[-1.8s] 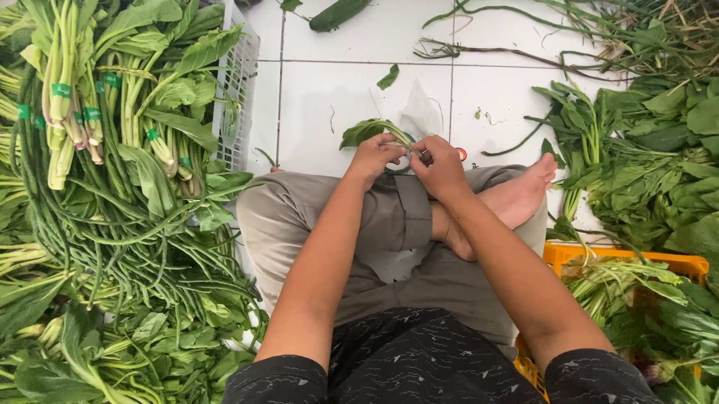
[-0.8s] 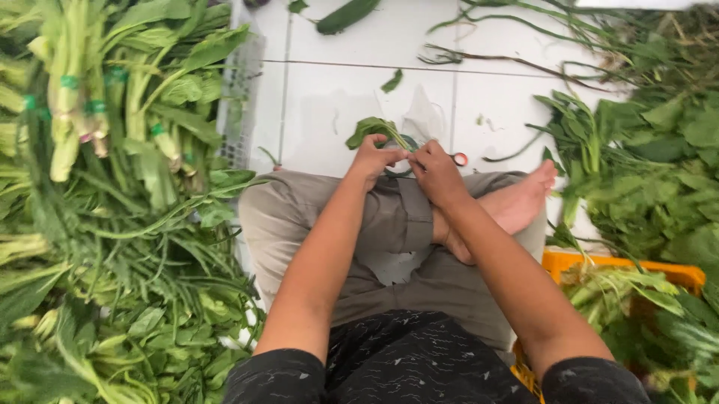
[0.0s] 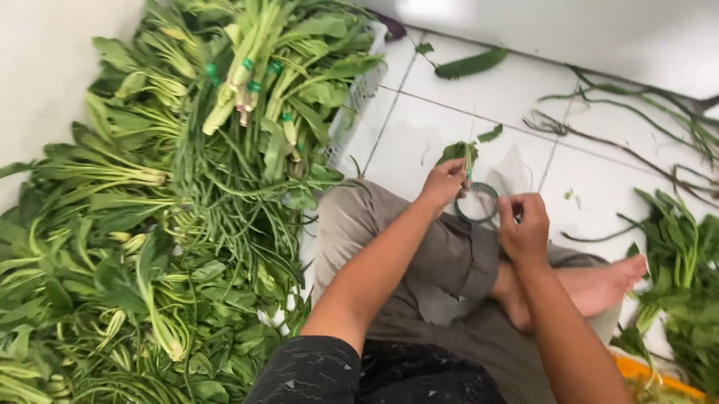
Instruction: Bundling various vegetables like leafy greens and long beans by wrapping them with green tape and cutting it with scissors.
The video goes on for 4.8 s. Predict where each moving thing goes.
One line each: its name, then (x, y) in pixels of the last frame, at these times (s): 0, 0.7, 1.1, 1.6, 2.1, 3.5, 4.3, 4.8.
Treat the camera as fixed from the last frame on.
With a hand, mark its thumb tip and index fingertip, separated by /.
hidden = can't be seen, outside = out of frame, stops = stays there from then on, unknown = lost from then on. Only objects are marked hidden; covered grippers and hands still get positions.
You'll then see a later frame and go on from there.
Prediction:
bunch of leafy greens: (458, 157) outside (229, 26) stops
bunch of leafy greens: (674, 233) (674, 233) (674, 233) (674, 233) (703, 267) outside (418, 146) (436, 141)
roll of green tape: (476, 202) (476, 202) (476, 202) (476, 202) (476, 202) (476, 202) (458, 204) (470, 200)
left hand: (464, 172)/(465, 162) (212, 53)/(216, 50) (242, 70)/(239, 48) (414, 186)/(421, 173) (419, 179)/(417, 173) (444, 186)/(446, 178) (426, 161)/(416, 168) (437, 168)/(438, 165)
right hand: (500, 198)/(508, 209) (503, 203)/(507, 212) (493, 203)/(496, 208) (540, 219)/(548, 214) (659, 305)/(673, 304) (680, 252)/(676, 252) (468, 215)/(480, 221) (486, 201)/(493, 196)

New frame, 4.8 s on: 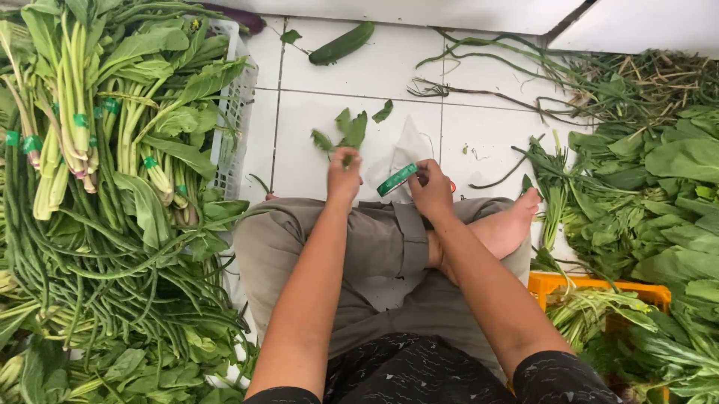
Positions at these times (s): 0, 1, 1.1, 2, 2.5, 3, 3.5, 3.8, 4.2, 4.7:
bunch of leafy greens: (343, 137) (394, 154) stops
roll of green tape: (398, 180) (396, 178) (397, 179) (397, 184) (400, 182) (391, 193) (385, 188) stops
black and orange scissors: (452, 186) (452, 186) (452, 186) (452, 186) (452, 186) (452, 186) (434, 179) (435, 180) (444, 168) (427, 187)
left hand: (356, 160)/(357, 156) (394, 185)/(387, 180) (394, 184)/(386, 179) (392, 194)/(378, 156) (399, 194)/(402, 167) (396, 178)/(396, 178) (384, 168)/(386, 169) (382, 168)/(384, 167) stops
right hand: (411, 177)/(416, 169) (402, 171)/(407, 172) (402, 171)/(409, 174) (402, 169)/(409, 174) (407, 167)/(411, 173) (403, 170)/(407, 177) (441, 191)/(444, 178) (445, 191)/(443, 173) (447, 182)/(450, 168) (427, 198)/(431, 180)

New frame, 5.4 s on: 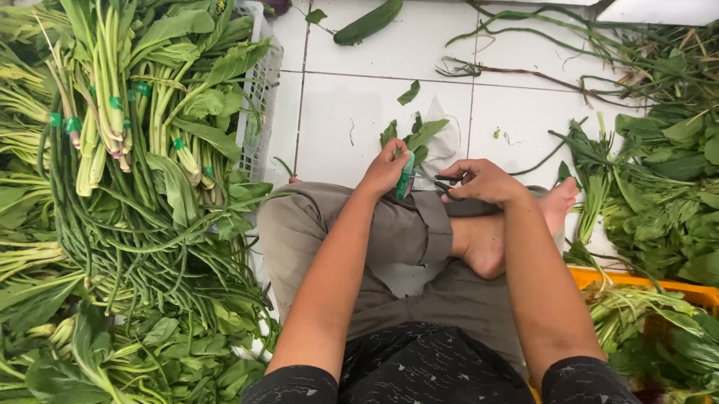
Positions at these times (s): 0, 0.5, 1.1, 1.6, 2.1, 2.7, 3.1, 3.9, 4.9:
bunch of leafy greens: (416, 138) (416, 138) (416, 138) (416, 138) (416, 138) (416, 138) (397, 138) (380, 134) (381, 133)
roll of green tape: (406, 176) (408, 175) (407, 176) (409, 177) (409, 178) (433, 177) stops
black and orange scissors: (443, 182) (440, 178) (472, 154) stops
left hand: (405, 154)/(407, 154) (409, 153)/(411, 154) (400, 143)/(404, 145) (417, 149)/(417, 159) (422, 163)/(418, 165) (389, 154)/(376, 145) (384, 167)/(377, 165) (412, 152)/(412, 144) (411, 146)/(405, 141)
right hand: (448, 197)/(442, 177) (446, 193)/(438, 176) (472, 167)/(479, 164) (435, 155)/(436, 151) (437, 153)/(436, 155) (459, 138)/(458, 140) (451, 145)/(450, 146) (428, 152)/(425, 147) (414, 163)/(414, 146)

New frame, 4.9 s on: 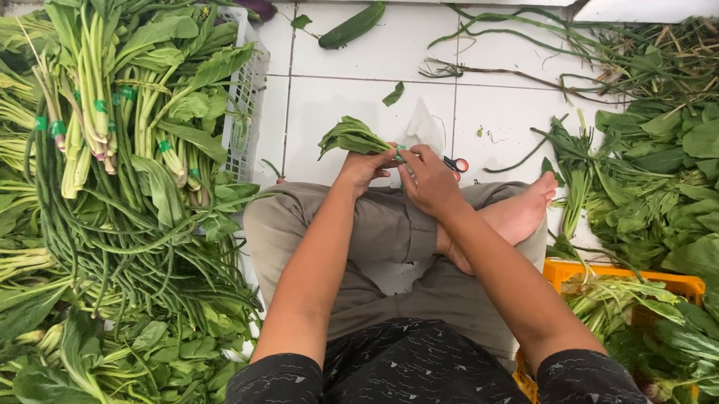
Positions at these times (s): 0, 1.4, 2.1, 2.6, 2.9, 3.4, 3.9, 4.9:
bunch of leafy greens: (359, 140) (361, 131) (376, 103) (380, 65) (385, 63) (379, 93) (353, 130) (100, 76)
left hand: (398, 151)/(393, 146) (395, 146)/(388, 150) (409, 164)/(404, 139) (408, 153)/(406, 138) (409, 149)/(407, 136) (407, 151)/(401, 150) (397, 144)/(393, 150) (105, 123)/(85, 129)
right hand: (400, 167)/(400, 151) (401, 168)/(406, 157) (417, 152)/(418, 152) (415, 144)/(414, 146) (416, 135)/(414, 137) (418, 132)/(415, 141) (422, 144)/(419, 146) (422, 162)/(421, 162)

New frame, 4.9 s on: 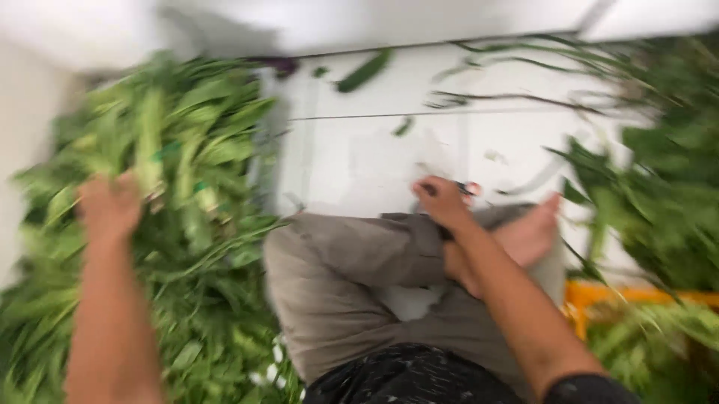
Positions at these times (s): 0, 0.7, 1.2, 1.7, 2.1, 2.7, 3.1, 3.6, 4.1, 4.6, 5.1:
bunch of long beans: (517, 59) (517, 59) (517, 59) (490, 75) (442, 74) (480, 46) (506, 35) (438, 61) (416, 81) (410, 87) (386, 79)
single long bean: hidden hidden (526, 53) (506, 83) (468, 84) (389, 79) (380, 74) stops
small torn leaf: (402, 126) (402, 126) (405, 124) (403, 118) (400, 114) (397, 107) stops
left hand: (121, 181)/(104, 188) (364, 97)/(343, 85) (412, 109)/(404, 99) (415, 115)/(415, 110) (418, 113)/(416, 105) (317, 90)/(318, 92) (327, 86)/(315, 87) (395, 88)/(403, 85) (377, 85)/(387, 86) (381, 91)/(386, 90) (298, 93)/(307, 92)
right hand: (417, 192)/(416, 190) (421, 206)/(419, 204) (490, 85)/(499, 68) (491, 90)/(498, 82) (423, 101)/(430, 104) (497, 55)/(498, 53) (514, 59)/(508, 54) (412, 88)/(408, 78) (395, 113)/(393, 113) (396, 112)/(398, 122) (444, 114)/(435, 107)

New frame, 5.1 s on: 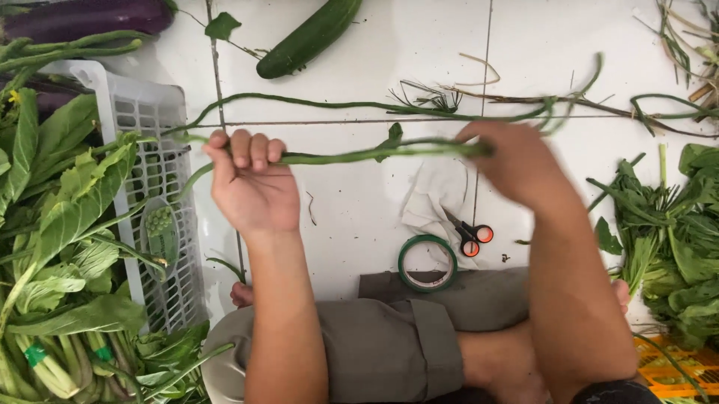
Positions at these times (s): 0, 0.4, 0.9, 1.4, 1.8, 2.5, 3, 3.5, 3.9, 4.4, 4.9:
bunch of long beans: (382, 153) (384, 177) (392, 182) (402, 192) (398, 163) (413, 181) (417, 180) (449, 166) (456, 169) (461, 168) (454, 178)
single long bean: (365, 105) (365, 105) (365, 105) (364, 113) (372, 153) (407, 163) (416, 158) (424, 147) (456, 148) (460, 144) (462, 164)
left hand: (208, 141)/(224, 140) (243, 131)/(259, 131) (270, 121)/(284, 126) (290, 128)/(308, 134) (246, 124)/(261, 128) (262, 129)/(281, 133) (291, 111)/(315, 112) (437, 169)/(431, 212) (430, 164)/(431, 205) (435, 177)/(440, 222) (412, 146)/(436, 142)
right hand: (471, 162)/(455, 145) (441, 147)/(449, 124) (449, 127)/(449, 114) (451, 134)/(437, 123) (484, 156)/(480, 146) unknown

